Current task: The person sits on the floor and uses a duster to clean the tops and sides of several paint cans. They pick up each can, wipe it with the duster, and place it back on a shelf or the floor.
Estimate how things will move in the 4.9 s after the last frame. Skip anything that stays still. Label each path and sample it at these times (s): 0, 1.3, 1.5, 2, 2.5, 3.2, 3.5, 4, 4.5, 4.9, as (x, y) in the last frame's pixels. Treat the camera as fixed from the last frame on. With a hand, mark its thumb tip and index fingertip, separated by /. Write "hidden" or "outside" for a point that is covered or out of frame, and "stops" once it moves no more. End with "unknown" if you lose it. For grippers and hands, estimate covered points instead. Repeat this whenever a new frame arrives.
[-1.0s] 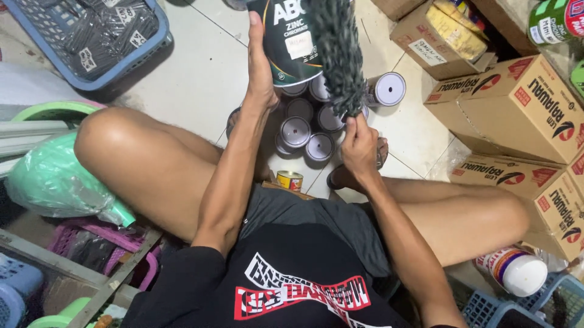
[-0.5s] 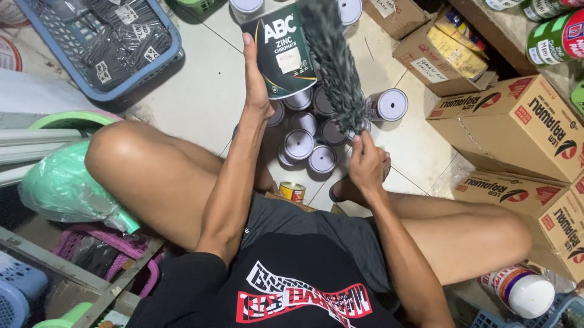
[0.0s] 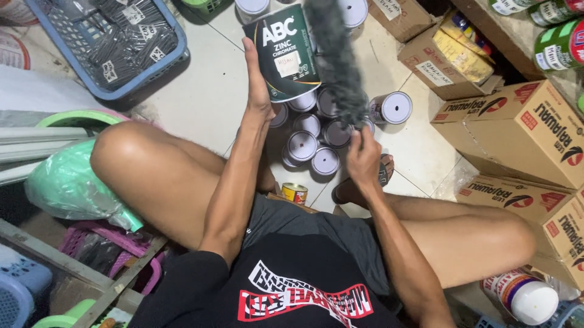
dark green ABC paint can: (284, 54) (287, 56) (279, 58) (283, 62) (286, 60) (290, 66) (294, 59) (290, 63) (294, 53) (291, 60)
dark gray fluffy duster: (336, 60) (337, 54) (314, 75) (314, 75) (325, 63) (308, 74) (340, 62) (314, 70) (344, 54) (343, 58)
left hand: (245, 42)/(281, 27) (262, 43)/(284, 38) (263, 45)/(282, 42) (270, 52)/(282, 45) (257, 52)/(282, 47) (263, 52)/(285, 47) (264, 49)/(289, 47) (270, 53)/(290, 51) (262, 46)/(303, 43) (267, 52)/(289, 47)
right hand: (355, 134)/(350, 137) (352, 139)/(345, 144) (346, 152)/(344, 159) (346, 149)/(345, 156) (353, 137)/(349, 143) (356, 145)/(353, 147) (366, 139)/(361, 143) (351, 140)/(349, 145) (360, 128)/(358, 136) (359, 130)/(357, 138)

